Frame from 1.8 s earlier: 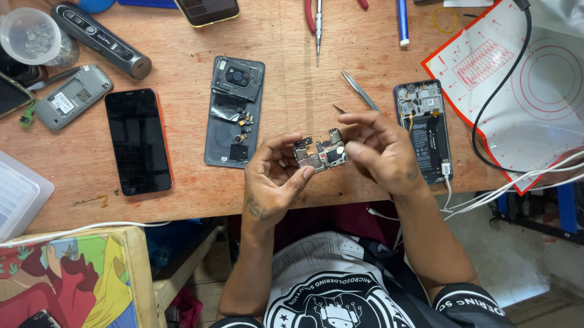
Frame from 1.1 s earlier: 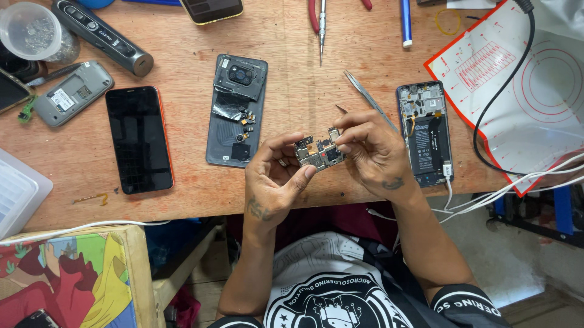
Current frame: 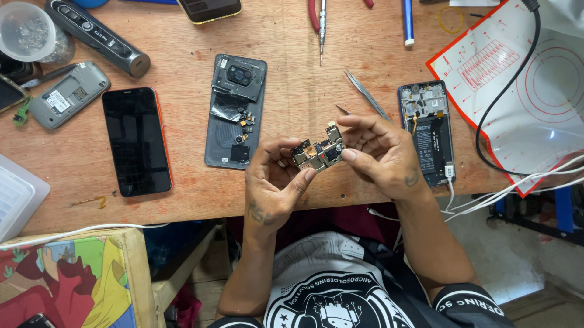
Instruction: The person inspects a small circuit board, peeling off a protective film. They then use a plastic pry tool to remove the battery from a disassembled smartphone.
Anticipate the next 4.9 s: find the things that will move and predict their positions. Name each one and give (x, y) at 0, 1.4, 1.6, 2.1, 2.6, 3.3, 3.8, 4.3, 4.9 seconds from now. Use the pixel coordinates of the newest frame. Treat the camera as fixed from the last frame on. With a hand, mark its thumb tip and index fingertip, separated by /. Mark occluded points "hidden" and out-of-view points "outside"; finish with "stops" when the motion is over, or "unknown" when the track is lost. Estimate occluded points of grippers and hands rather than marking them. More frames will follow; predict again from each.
right hand: (347, 154)/(343, 123) (347, 152)/(346, 134) (347, 152)/(347, 134) (347, 151)/(348, 134) (347, 145)/(350, 136) (346, 147)/(348, 135) (352, 136)/(345, 128) (346, 137)/(342, 131) (344, 144)/(342, 129)

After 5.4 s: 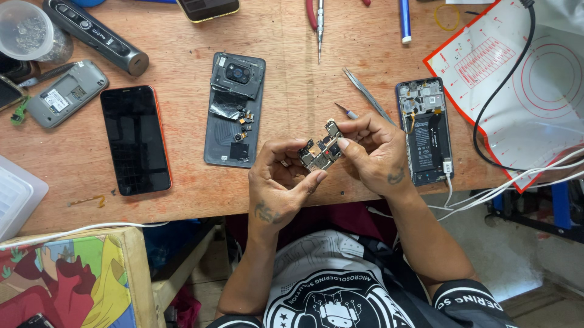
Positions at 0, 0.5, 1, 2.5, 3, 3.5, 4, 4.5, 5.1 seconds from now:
small phone circuit board: (322, 149) (322, 148) (322, 149) (325, 160) stops
left hand: (325, 173)/(305, 143) (323, 172)/(304, 142) (323, 172)/(304, 142) (327, 171)/(323, 146) (328, 171)/(322, 148) (325, 169)/(314, 147) (329, 169)/(320, 150) (326, 169)/(319, 147) (323, 167)/(316, 142)
right hand: (341, 140)/(339, 128) (344, 135)/(340, 128) (342, 136)/(339, 127) (335, 146)/(330, 138) (346, 133)/(333, 133) (350, 132)/(341, 121) (334, 140)/(335, 138) (336, 144)/(332, 137) (343, 143)/(333, 134)

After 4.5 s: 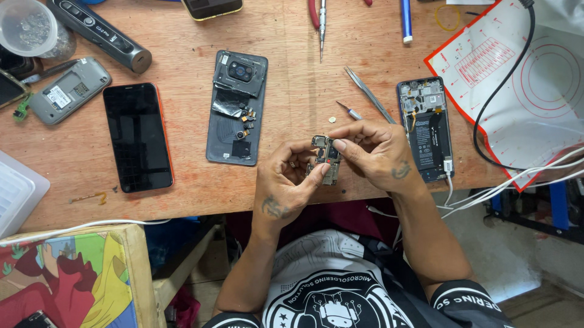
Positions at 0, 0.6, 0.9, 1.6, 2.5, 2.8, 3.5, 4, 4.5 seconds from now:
small phone circuit board: (326, 159) (324, 159) (326, 162) (327, 164) (326, 165) (325, 162) (332, 188) (332, 193) (332, 194)
left hand: (326, 168)/(320, 146) (324, 166)/(317, 141) (323, 169)/(317, 144) (325, 172)/(318, 149) (326, 170)/(322, 147) (314, 162)/(307, 134) (316, 177)/(320, 161) (315, 180)/(317, 164) (316, 183)/(318, 167)
right hand: (337, 143)/(333, 136) (344, 143)/(333, 134) (349, 147)/(337, 137) (347, 150)/(339, 139) (341, 150)/(338, 140) (347, 149)/(343, 135) (347, 156)/(343, 152) (347, 161)/(341, 155) (348, 162)/(341, 154)

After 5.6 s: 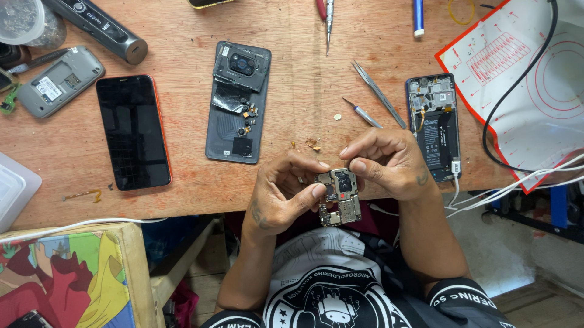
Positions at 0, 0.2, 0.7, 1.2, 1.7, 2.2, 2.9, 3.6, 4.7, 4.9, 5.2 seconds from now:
small phone circuit board: (338, 197) (338, 197) (331, 185) (330, 180) (330, 180) (329, 179) (329, 178) (331, 178) (329, 169) stops
left hand: (321, 187)/(323, 170) (321, 186)/(323, 171) (321, 171)/(320, 156) (323, 168)/(322, 151) (323, 168)/(322, 151) (322, 167)/(322, 150) (322, 166)/(322, 149) (319, 168)/(321, 150) (322, 158)/(321, 140) stops
right hand: (355, 164)/(348, 155) (355, 164)/(349, 155) (344, 158)/(340, 149) (340, 156)/(337, 147) (339, 153)/(339, 147) (339, 153)/(339, 146) (342, 151)/(341, 144) (354, 155)/(348, 144) (344, 148)/(336, 140) (348, 146)/(337, 138) (344, 149)/(339, 143)

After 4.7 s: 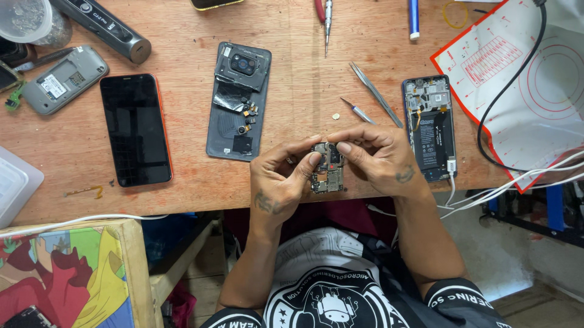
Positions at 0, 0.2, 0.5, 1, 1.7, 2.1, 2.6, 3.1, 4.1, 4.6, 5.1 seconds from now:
right hand: (342, 147)/(334, 140) (345, 145)/(335, 138) (342, 149)/(337, 143) (339, 143)/(335, 139) (353, 146)/(347, 139) (352, 148)/(344, 144) (351, 149)/(345, 145) (351, 148)/(344, 144) (355, 145)/(342, 143) (350, 150)/(341, 143) (346, 159)/(339, 145)

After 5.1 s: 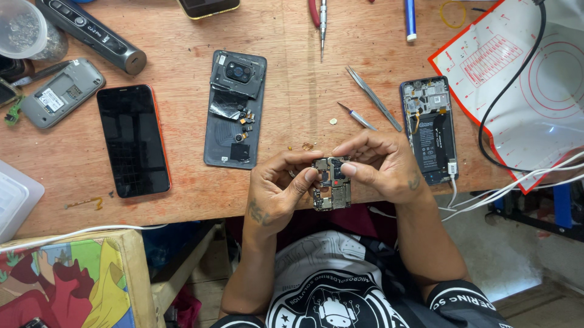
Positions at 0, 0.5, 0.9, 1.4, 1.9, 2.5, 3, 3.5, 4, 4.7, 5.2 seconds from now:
small phone circuit board: (331, 183) (330, 183) (331, 183) (333, 182) (334, 183) (331, 182) (366, 113) (346, 105) (311, 110) (303, 112) (303, 112)
crumpled copper film scraps: (308, 146) (308, 146) (308, 146) (308, 146) (308, 146) (308, 146) (308, 146) (308, 146) (313, 151) (318, 150) (322, 150)
left hand: (315, 172)/(319, 157) (314, 173)/(319, 156) (314, 173)/(318, 156) (320, 173)/(324, 157) (315, 173)/(320, 156) (315, 173)/(318, 156) (293, 163)/(292, 140) (312, 189)/(298, 159) (311, 185)/(313, 166) (305, 169)/(301, 169) (322, 176)/(320, 167)
right hand: (346, 168)/(340, 154) (345, 175)/(338, 153) (344, 175)/(338, 154) (341, 163)/(339, 155) (360, 144)/(337, 148) (360, 154)/(342, 152) (377, 124)/(397, 94) (356, 128)/(363, 82) (320, 138)/(328, 89) (335, 144)/(337, 131) (331, 172)/(329, 168)

